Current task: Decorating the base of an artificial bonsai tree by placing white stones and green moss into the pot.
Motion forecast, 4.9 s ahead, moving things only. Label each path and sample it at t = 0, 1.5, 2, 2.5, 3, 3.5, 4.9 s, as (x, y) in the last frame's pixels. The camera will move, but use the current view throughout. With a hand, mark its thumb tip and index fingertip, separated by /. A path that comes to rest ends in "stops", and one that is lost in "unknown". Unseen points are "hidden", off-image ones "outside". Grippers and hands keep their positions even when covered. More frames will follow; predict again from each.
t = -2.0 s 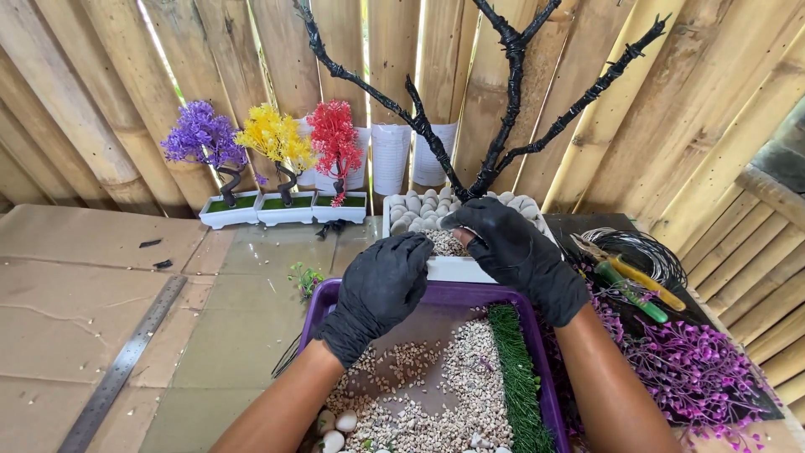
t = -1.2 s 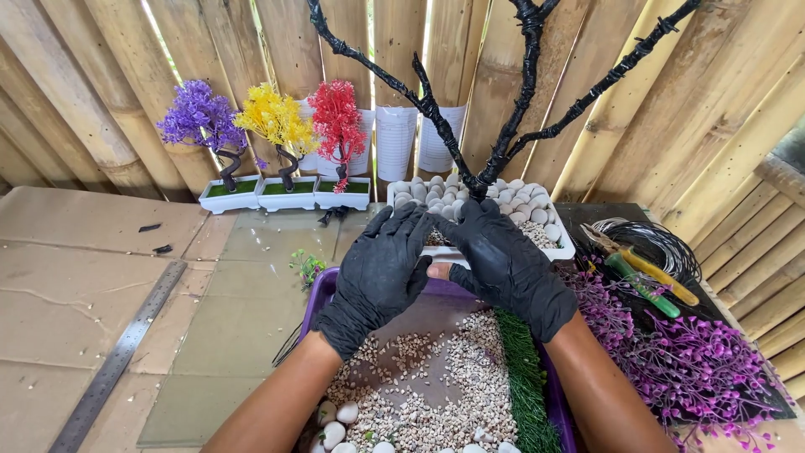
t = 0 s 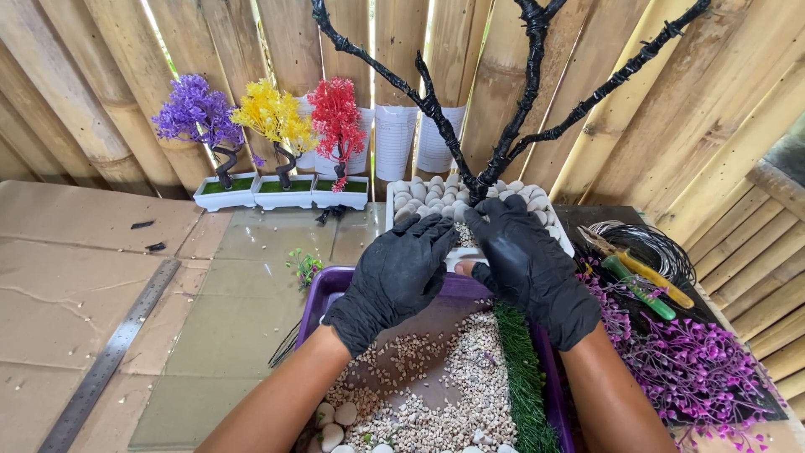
handful of small white gravel: hidden hidden hidden hidden hidden (419, 431) (443, 225)
left hand: (453, 266)/(462, 226) (407, 271)/(421, 224) (320, 321)/(334, 307) (322, 308)/(316, 279) (323, 319)/(329, 314) (319, 322)/(330, 312) (313, 320)/(328, 312)
right hand: (467, 271)/(464, 217) (440, 265)/(440, 244) (331, 372)/(320, 356) (298, 396)/(297, 399) (384, 399)/(386, 400) outside/(405, 439) (433, 225)/(445, 210)

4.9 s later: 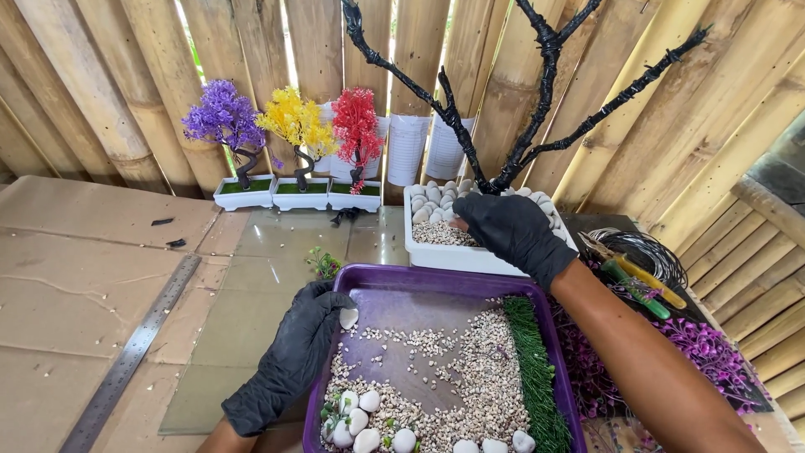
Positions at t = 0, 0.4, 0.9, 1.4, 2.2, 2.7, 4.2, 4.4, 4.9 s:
handful of small white gravel: (460, 224) (449, 225) (414, 221) (427, 221) (481, 213) (550, 199) (512, 216) stops
left hand: (339, 310)/(352, 303) (335, 309)/(351, 303) (335, 312)/(351, 304) (338, 314)/(347, 299) (445, 261)/(456, 214) (473, 257)/(486, 226) (435, 265)/(450, 215) (458, 264)/(474, 218) (471, 269)/(483, 224)
right hand: (451, 224)/(462, 211) (443, 224)/(455, 208) (412, 223)/(437, 212) (425, 215)/(433, 212) (456, 207)/(459, 193) (494, 185)/(502, 173) (465, 246)/(465, 213) (472, 235)/(472, 204) (487, 222)/(488, 200)

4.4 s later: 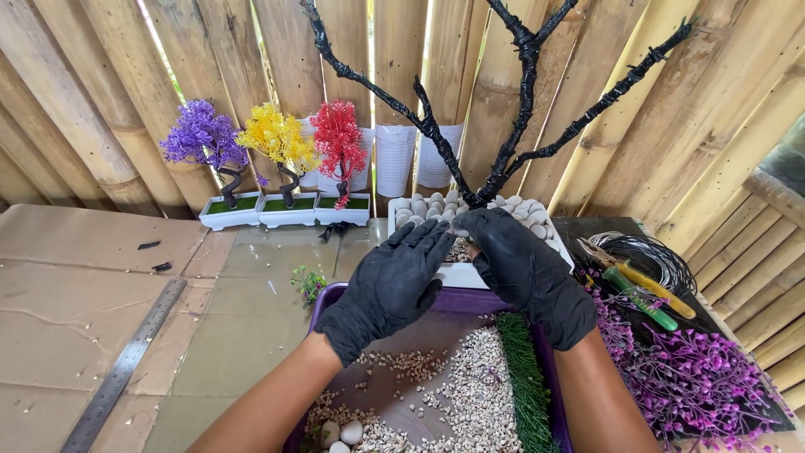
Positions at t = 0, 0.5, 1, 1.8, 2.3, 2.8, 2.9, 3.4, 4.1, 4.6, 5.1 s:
left hand: (443, 282)/(456, 233) (455, 287)/(465, 240) (462, 291)/(474, 241) (426, 296)/(439, 243) (432, 297)/(441, 238) (447, 296)/(455, 239) (450, 297)/(459, 242) (468, 294)/(481, 242) (419, 301)/(434, 247) (416, 297)/(428, 250) (421, 353)/(430, 321)
right hand: (457, 250)/(456, 217) (469, 238)/(470, 214) (475, 228)/(472, 209) (448, 277)/(440, 231) (448, 276)/(442, 227) (480, 246)/(471, 207) (491, 237)/(476, 202) (493, 231)/(480, 195) (490, 231)/(479, 195) (477, 225)/(466, 185) (502, 363)/(488, 339)

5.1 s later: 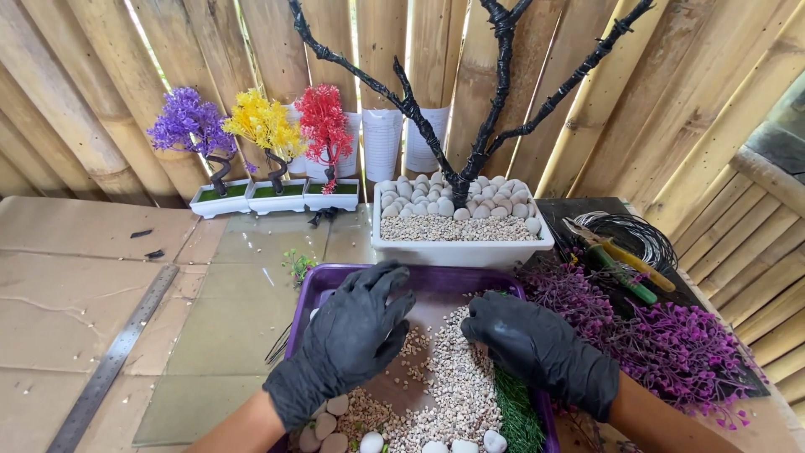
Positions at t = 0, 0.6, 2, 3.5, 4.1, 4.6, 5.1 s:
green artificial grass strip: (516, 405) (516, 405) (512, 356) (469, 280) (405, 289) (397, 285) (397, 290)
small green leafy sprig: hidden hidden hidden (455, 370) (501, 348) (496, 339) (459, 303)
left hand: (401, 327)/(410, 296) (384, 340)/(386, 313) (493, 366)/(498, 314) (427, 284)/(426, 280) (367, 284)/(366, 278) (359, 277)/(361, 268) (369, 301)/(367, 282)
right hand: (484, 338)/(470, 315) (488, 307)/(471, 294) (489, 305)/(486, 289) (457, 377)/(450, 350) (469, 296)/(471, 279) (497, 333)/(501, 342) (498, 297)/(492, 285)

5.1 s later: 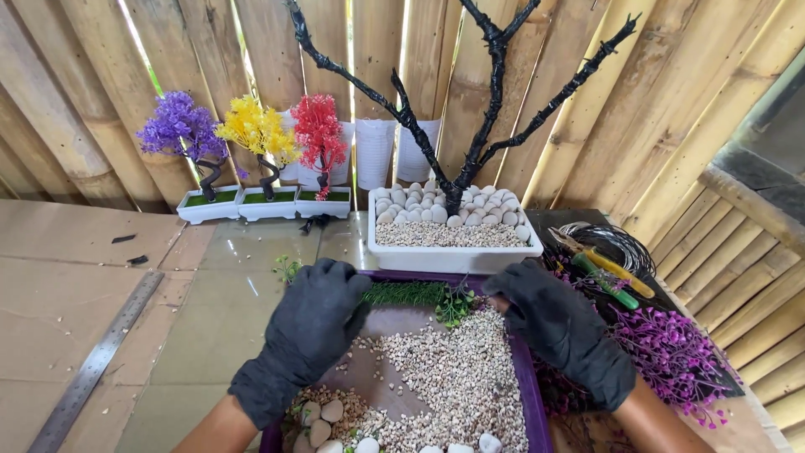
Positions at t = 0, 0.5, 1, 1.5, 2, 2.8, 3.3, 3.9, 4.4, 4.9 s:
green artificial grass strip: (395, 293) (339, 297) stops
small green leafy sprig: (455, 306) (462, 285) (454, 294) (454, 293) (454, 298) (449, 293) stops
left hand: (366, 305)/(363, 286) (459, 308)/(454, 309) (441, 306)/(437, 305) (455, 320)/(433, 310) (439, 317)/(433, 313) (447, 324)/(433, 312) (435, 319)/(436, 310) (439, 317)/(435, 311) (438, 319)/(431, 313) (436, 323)/(448, 307)
right hand: (493, 300)/(487, 288) (503, 324)/(494, 296) (491, 318)/(499, 312) (504, 319)/(484, 297) (485, 308)/(471, 294) (464, 310)/(452, 290) (492, 333)/(460, 308) (476, 319)/(466, 318) (471, 304)/(470, 307) (473, 305)/(462, 297)

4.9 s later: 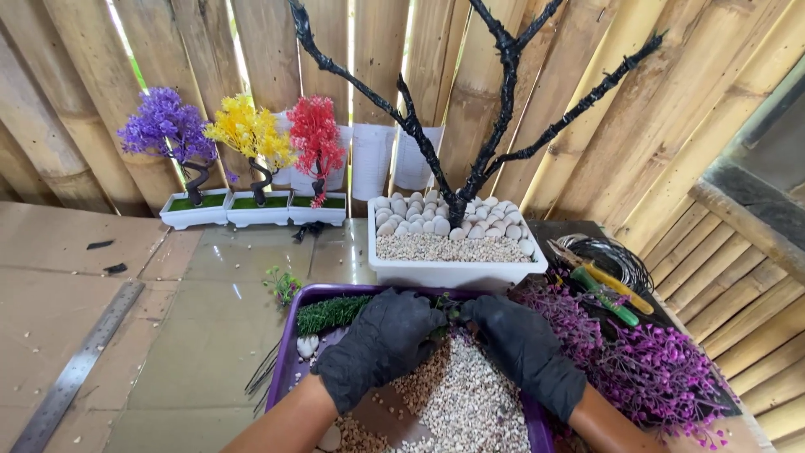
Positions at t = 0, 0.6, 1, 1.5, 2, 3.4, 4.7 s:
small green leafy sprig: (448, 311) (450, 315) (441, 327) stops
left hand: (439, 340)/(451, 323) (428, 336)/(440, 330) (429, 334)/(434, 334) (427, 338)/(453, 310) (421, 336)/(456, 313) (418, 332)/(458, 299) (417, 334)/(455, 307)
right hand: (475, 321)/(463, 312) (487, 329)/(461, 311) (469, 355)/(459, 341) (452, 368)/(446, 329) (447, 377)/(446, 334) (462, 345)/(454, 334) (472, 361)/(471, 326)

